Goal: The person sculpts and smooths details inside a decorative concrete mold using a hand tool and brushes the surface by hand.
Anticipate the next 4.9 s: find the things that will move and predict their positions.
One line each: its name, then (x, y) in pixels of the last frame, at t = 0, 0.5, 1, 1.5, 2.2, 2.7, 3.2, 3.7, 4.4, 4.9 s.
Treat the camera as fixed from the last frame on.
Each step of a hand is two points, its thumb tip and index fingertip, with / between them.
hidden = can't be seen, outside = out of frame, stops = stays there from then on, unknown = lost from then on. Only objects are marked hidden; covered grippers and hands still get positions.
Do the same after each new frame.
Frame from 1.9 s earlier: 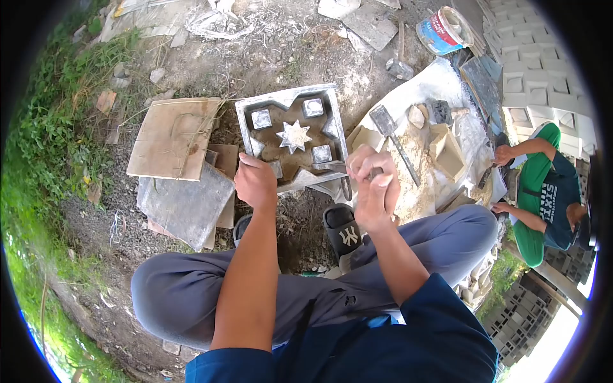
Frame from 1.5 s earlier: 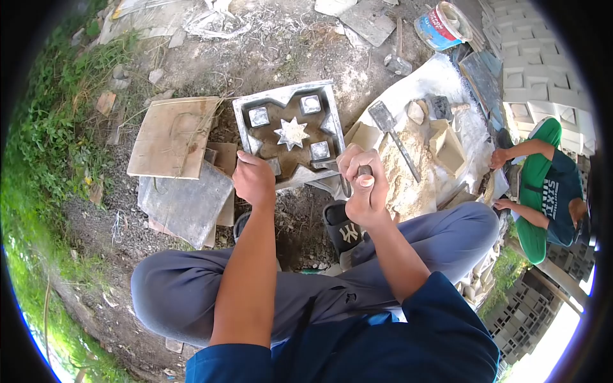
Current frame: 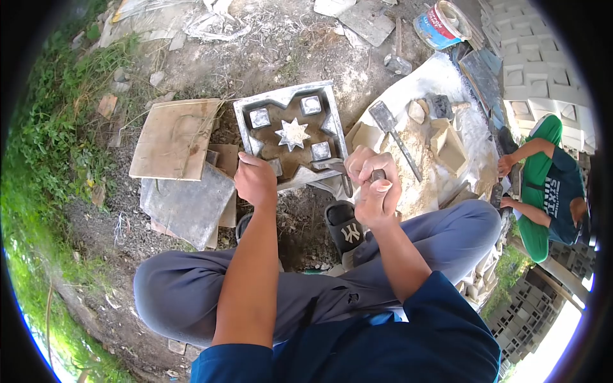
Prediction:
metal tamping tool with flat head: (335, 165) (341, 166) (353, 155) (321, 145) (310, 160) (310, 160) (326, 167) (303, 159) (306, 162) (310, 167)
right hand: (383, 183)/(362, 178) (383, 178)/(365, 173) (429, 158)/(411, 153) (391, 151)/(370, 118) (288, 166)/(296, 167) (298, 174)/(310, 167) (298, 153)/(309, 166) (312, 148)/(321, 166) (324, 150)/(328, 172) (327, 147)/(330, 175)

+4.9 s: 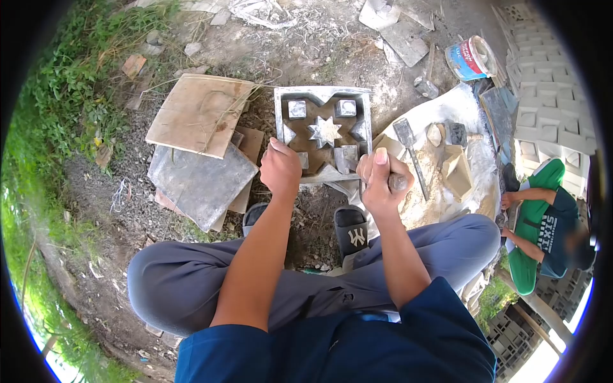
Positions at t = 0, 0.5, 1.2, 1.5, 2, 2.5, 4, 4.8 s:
metal tamping tool with flat head: (353, 163) (352, 164) (341, 160) (356, 153) (348, 156) (352, 174) (324, 161) (329, 167)
right hand: (374, 148)/(369, 174) (362, 160)/(368, 178) (347, 150)/(356, 168) (326, 148)/(336, 163) (322, 145)/(336, 162) (323, 159)/(334, 175) (330, 144)/(341, 167) (335, 166)/(351, 183)

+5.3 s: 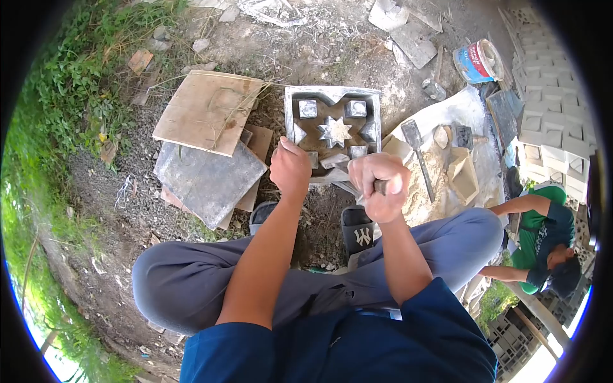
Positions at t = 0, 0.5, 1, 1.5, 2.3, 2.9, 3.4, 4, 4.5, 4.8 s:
metal tamping tool with flat head: (344, 168) (346, 159) (348, 158) (346, 157) (347, 164) (343, 180) (308, 188) (296, 187) (334, 180) (317, 191)
left hand: (284, 139)/(288, 148) (286, 139)/(289, 149) (286, 139)/(290, 149) (286, 138)/(290, 148) (285, 139)/(288, 148) (284, 138)/(283, 137) (284, 133)/(283, 137) (284, 135)/(285, 142) (287, 160)/(288, 142) (338, 195)/(337, 178)
right hand: (400, 181)/(372, 193) (361, 156)/(366, 178) (366, 156)/(371, 179) (356, 146)/(362, 168) (354, 156)/(361, 178) (350, 186)/(367, 202) (309, 178)/(321, 195) (303, 177)/(306, 185) (305, 186)/(317, 184) (381, 191)/(368, 165)

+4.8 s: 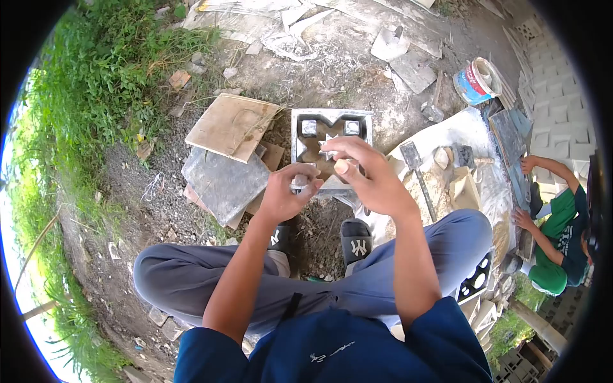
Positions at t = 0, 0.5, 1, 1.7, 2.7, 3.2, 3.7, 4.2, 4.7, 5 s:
metal tamping tool with flat head: (301, 181) (298, 193) (331, 161) (342, 159) (367, 145) (387, 138) (391, 120) (410, 134) (407, 129) (397, 124)
left hand: (318, 185)/(318, 172) (313, 166)/(306, 191) (316, 148)/(316, 176) (314, 139)/(316, 169) (347, 101)/(341, 136) (322, 76)/(361, 90) (306, 105)/(313, 123) (329, 115)/(329, 134) (306, 114)/(306, 133) (316, 114)/(312, 132)
right hand: (333, 165)/(329, 150) (379, 169)/(384, 166) (364, 167)/(372, 167) (370, 168)/(376, 167) (359, 163)/(356, 139) (367, 137)/(365, 138) (368, 109)/(364, 130) (406, 115)/(399, 135) (401, 111)/(394, 131) (387, 104)/(380, 125)

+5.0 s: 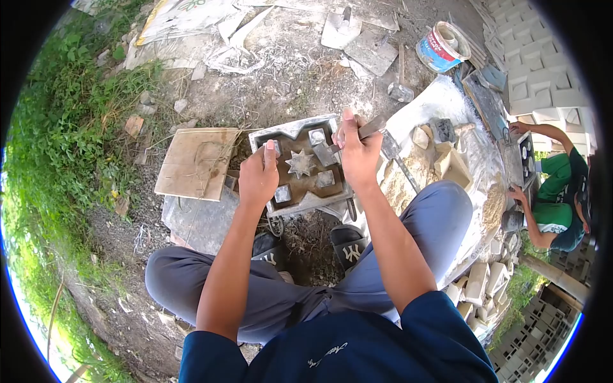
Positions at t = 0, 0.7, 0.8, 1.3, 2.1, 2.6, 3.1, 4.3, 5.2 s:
metal tamping tool with flat head: (362, 133) (348, 157) (348, 160) (349, 163) (353, 153) (344, 162) (341, 170) (341, 178) (350, 170)
left hand: (271, 142)/(274, 158) (275, 137)/(276, 158) (273, 138)/(274, 159) (275, 139)/(276, 161) (302, 163)/(297, 155) (306, 208)/(306, 165) (306, 210)/(303, 167) (291, 206)/(302, 166) (292, 201)/(305, 166)
right hand: (346, 112)/(344, 138) (324, 137)/(328, 157) (325, 142)/(327, 160) (318, 145)/(325, 161) (331, 132)/(331, 150) (315, 159)/(322, 152) (316, 159)/(319, 167) (312, 160)/(327, 176) (328, 151)/(336, 171)

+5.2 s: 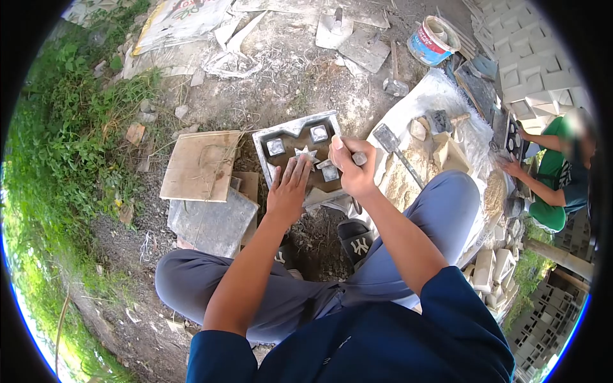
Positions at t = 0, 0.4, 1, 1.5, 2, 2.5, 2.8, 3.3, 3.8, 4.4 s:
metal tamping tool with flat head: (355, 159) (340, 171) (363, 172) (339, 171) (339, 175) (327, 182) (328, 183) (329, 185) (309, 185) (306, 185)
right hand: (333, 142)/(342, 161) (311, 160)/(322, 168) (339, 158)/(348, 179) (342, 148)/(345, 178) (338, 159)/(344, 181) (336, 173)/(341, 190) (327, 168)/(339, 191) (367, 159)/(362, 187) (333, 167)/(337, 192) (331, 164)/(336, 192)

